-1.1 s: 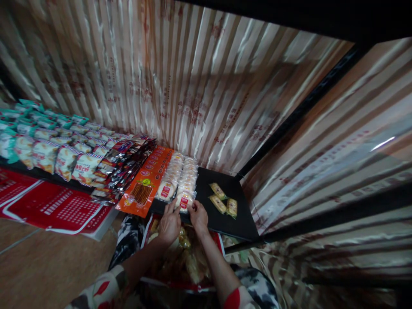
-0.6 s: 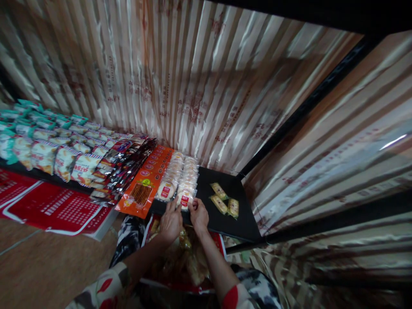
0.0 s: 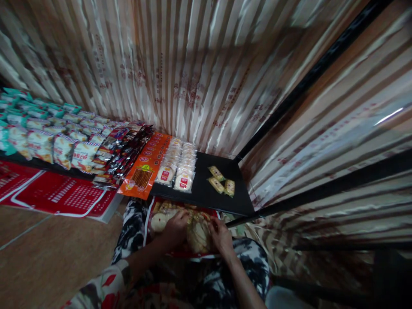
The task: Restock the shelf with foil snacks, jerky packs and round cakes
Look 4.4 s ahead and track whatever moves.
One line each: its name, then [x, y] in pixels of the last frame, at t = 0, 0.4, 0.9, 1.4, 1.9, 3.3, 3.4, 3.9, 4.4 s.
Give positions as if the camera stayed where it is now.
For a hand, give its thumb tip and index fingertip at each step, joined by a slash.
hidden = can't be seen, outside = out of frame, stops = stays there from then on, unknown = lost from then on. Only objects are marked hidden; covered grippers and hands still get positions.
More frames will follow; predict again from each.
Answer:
wrapped round white cake with red label: hidden [199, 237] [196, 238] [187, 214] [174, 197] [166, 178] stops
left hand: [184, 224]/[192, 220] [189, 242]/[195, 240] unknown
right hand: [208, 222]/[207, 218] [205, 239]/[203, 227] [208, 225]/[203, 224] [197, 208]/[193, 209] [181, 197]/[181, 198] [182, 188]/[189, 179] [182, 188]/[189, 179] [182, 187]/[189, 178] [184, 193]/[186, 186]

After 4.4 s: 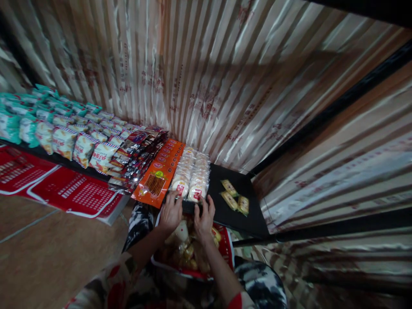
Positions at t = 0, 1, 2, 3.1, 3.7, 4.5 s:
wrapped round white cake with red label: [182, 230] [190, 236] [200, 230] [195, 224] [197, 203] [197, 197]
left hand: [179, 205]/[184, 200] [185, 235]/[191, 233] [190, 228]/[187, 210] [188, 218]/[188, 209] [189, 214]/[195, 202] [189, 213]/[196, 201]
right hand: [198, 207]/[200, 199] [191, 241]/[186, 230] [204, 234]/[204, 227] [204, 220]/[203, 218] [203, 202]/[202, 201] [202, 204]/[207, 194]

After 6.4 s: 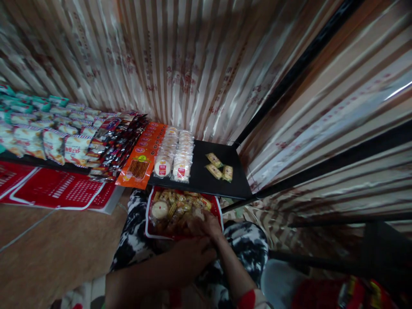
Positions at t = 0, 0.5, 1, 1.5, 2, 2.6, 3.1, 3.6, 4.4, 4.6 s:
wrapped round white cake with red label: [197, 218] [197, 221] [198, 220] [192, 203] [172, 195] [162, 176] [162, 173] stops
right hand: [201, 218]/[202, 211] [201, 222]/[200, 214] [203, 214]/[199, 213] [201, 199]/[195, 203] [180, 195]/[178, 195] [166, 179]/[166, 183] [173, 180]/[174, 172] [182, 173]/[192, 163] [183, 174]/[194, 165] [189, 192]/[190, 185]

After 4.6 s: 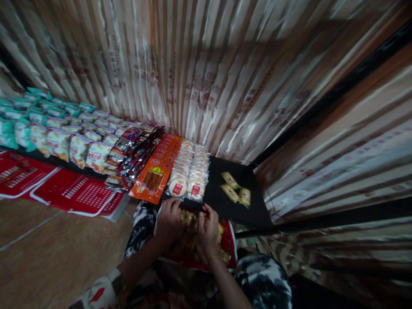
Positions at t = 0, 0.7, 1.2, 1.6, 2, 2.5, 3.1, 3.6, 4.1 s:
wrapped round white cake with red label: hidden [172, 227] [182, 223] [186, 225] [187, 240] [192, 226] [198, 204] [196, 197] [195, 194]
left hand: [177, 210]/[181, 202] [169, 235]/[173, 225] [178, 223]/[180, 222] unknown
right hand: [203, 214]/[204, 205] [182, 238]/[178, 225] [187, 228]/[186, 216] [194, 228]/[199, 209] [190, 242]/[187, 227] [199, 226]/[197, 223] [202, 208]/[203, 208] [202, 198]/[201, 199] [199, 199]/[205, 191]

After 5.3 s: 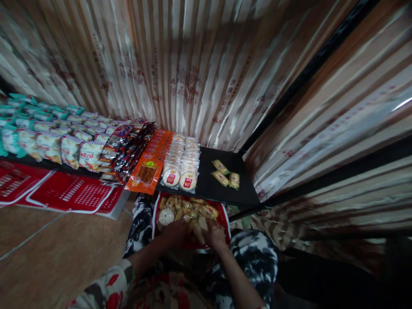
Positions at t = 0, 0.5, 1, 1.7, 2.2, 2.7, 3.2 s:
wrapped round white cake with red label: [199, 228] [201, 230] [192, 212] [177, 201] [170, 186] [171, 182] [171, 180]
left hand: [186, 232]/[190, 231] [191, 231]/[193, 232] [185, 214]/[186, 209] [172, 204]/[168, 192] [172, 193]/[167, 179] [172, 189]/[168, 176] [172, 186]/[168, 174]
right hand: [205, 229]/[205, 220] [208, 223]/[205, 218] [198, 211]/[191, 210] [180, 201]/[181, 203] [174, 187]/[175, 185] [183, 189]/[182, 183] [190, 185]/[195, 175]

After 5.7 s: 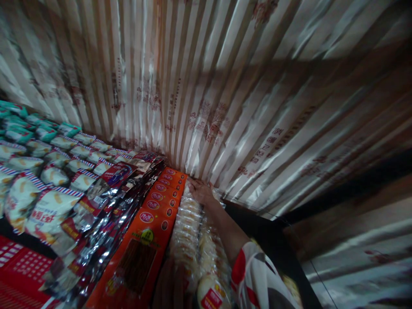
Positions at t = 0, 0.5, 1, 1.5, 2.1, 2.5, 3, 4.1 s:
right hand: [191, 184]/[189, 179] [196, 180]/[195, 175] [245, 272]/[251, 255] [231, 300]/[233, 281] [242, 259]/[238, 241] [211, 200]/[209, 191] [212, 198]/[207, 193] outside

